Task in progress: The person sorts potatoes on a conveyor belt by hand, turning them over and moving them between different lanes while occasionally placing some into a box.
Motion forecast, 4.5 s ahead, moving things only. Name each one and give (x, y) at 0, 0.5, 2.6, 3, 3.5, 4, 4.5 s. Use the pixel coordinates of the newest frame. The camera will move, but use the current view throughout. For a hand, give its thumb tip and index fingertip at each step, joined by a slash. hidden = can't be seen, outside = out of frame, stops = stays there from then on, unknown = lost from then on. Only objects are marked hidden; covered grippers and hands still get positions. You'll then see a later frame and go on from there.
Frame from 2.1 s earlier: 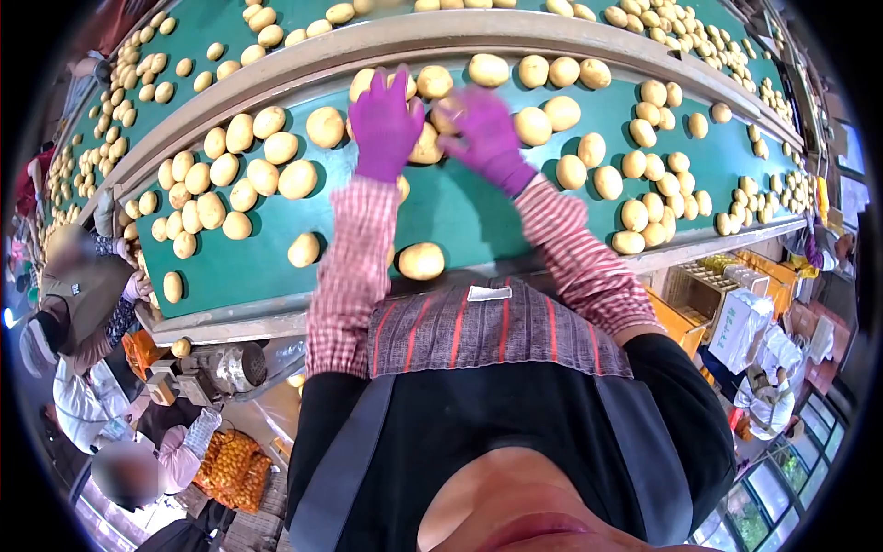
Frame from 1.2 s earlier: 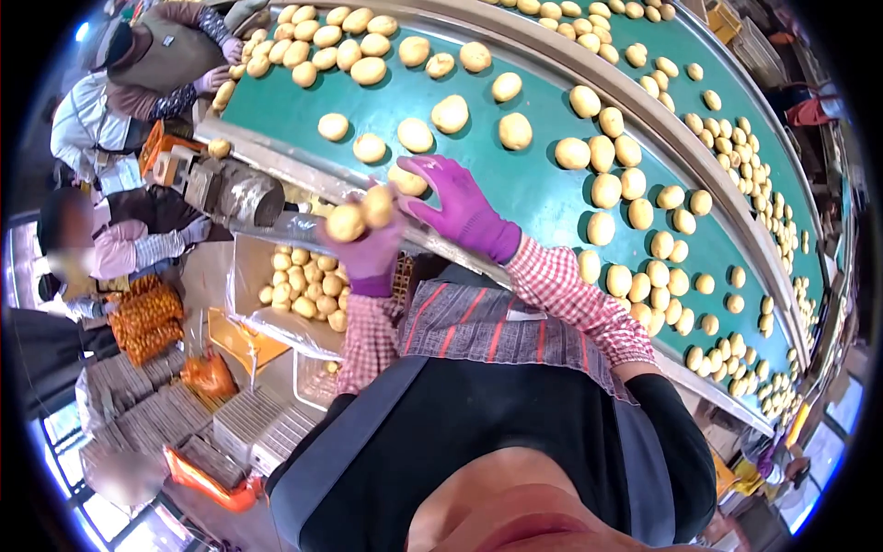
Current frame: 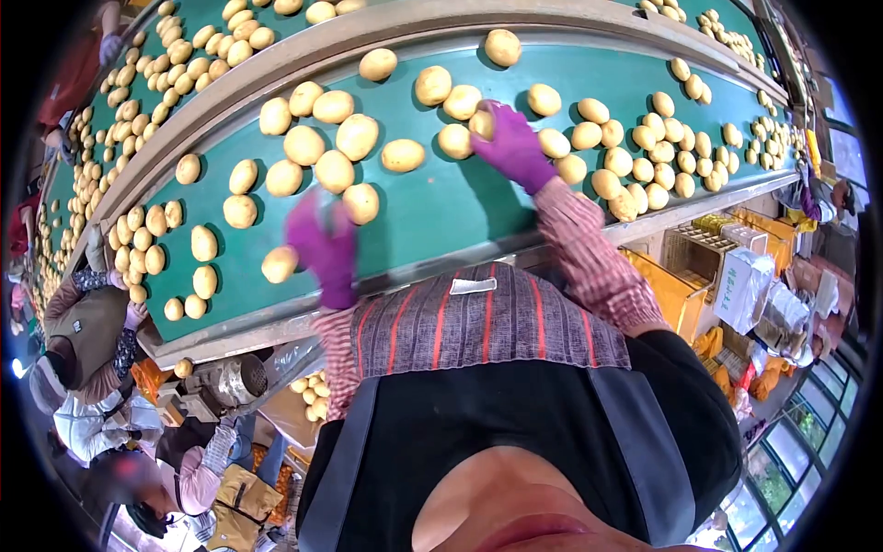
yellow potato: (481, 126) (537, 150) hidden hidden hidden hidden hidden
yellow potato: hidden hidden hidden hidden hidden (679, 144) (749, 201)
left hand: (345, 205)/(320, 192) (446, 138)/(464, 124) (500, 334)/(484, 337) (663, 181)/(656, 161) (605, 104)/(592, 92) (680, 124)/(672, 126) (747, 184)/(740, 170)
right hand: (474, 132)/(478, 114) (526, 152)/(521, 124) (695, 115)/(685, 102) (701, 200)/(697, 188) (744, 154)/(746, 139) (712, 119)/(708, 102) (760, 170)/(753, 152)

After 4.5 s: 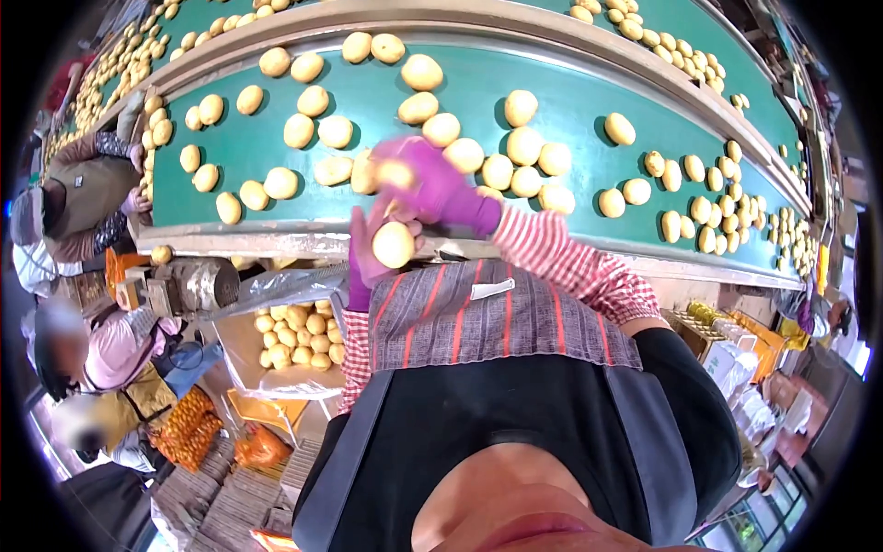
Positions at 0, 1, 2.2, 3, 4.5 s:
left hand: (350, 210)/(389, 194) (470, 135)/(452, 122) (823, 363)/(832, 320) (832, 278)/(836, 270) (654, 359)/(638, 361)
right hand: (384, 190)/(372, 160) (594, 164)/(607, 136) (776, 230)/(776, 225) (778, 200)/(777, 192) (782, 289)/(780, 279)

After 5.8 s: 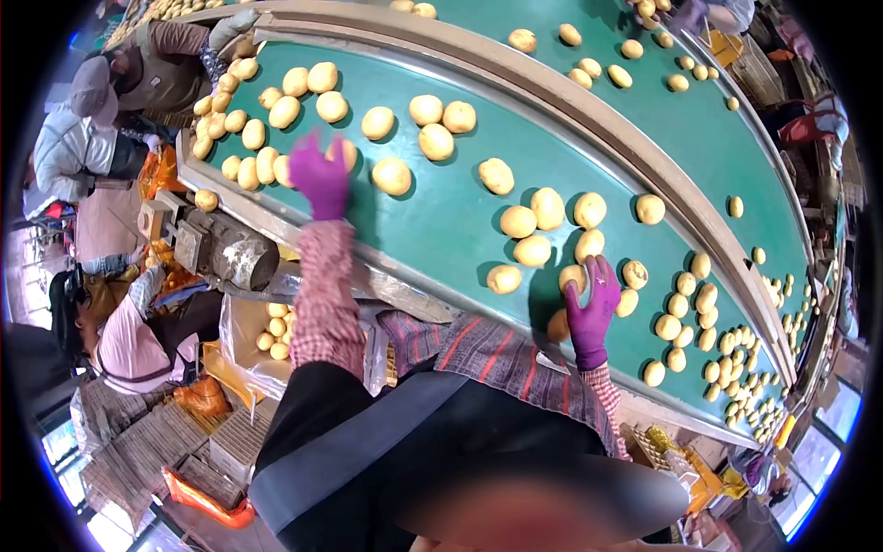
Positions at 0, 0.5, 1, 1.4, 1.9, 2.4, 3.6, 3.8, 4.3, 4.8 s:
yellow potato: hidden hidden hidden hidden hidden (710, 409) (701, 409) (717, 421) (735, 416) hidden
left hand: (349, 144)/(334, 134) (535, 258)/(534, 217) (614, 383)/(628, 372) (618, 341)/(628, 312) (672, 420)/(686, 402) (709, 330)/(717, 303) (704, 400)/(701, 386) (727, 420)/(733, 405) (768, 362)/(771, 350) (653, 478)/(646, 476)
right hand: (570, 284)/(589, 257) (581, 312)/(590, 290) (664, 373)/(667, 364) (657, 394)/(671, 375) (717, 376)/(738, 361) (728, 378)/(735, 367) (731, 410)/(732, 401) (742, 421)/(744, 416) (755, 384)/(767, 370) (740, 419)/(749, 410)

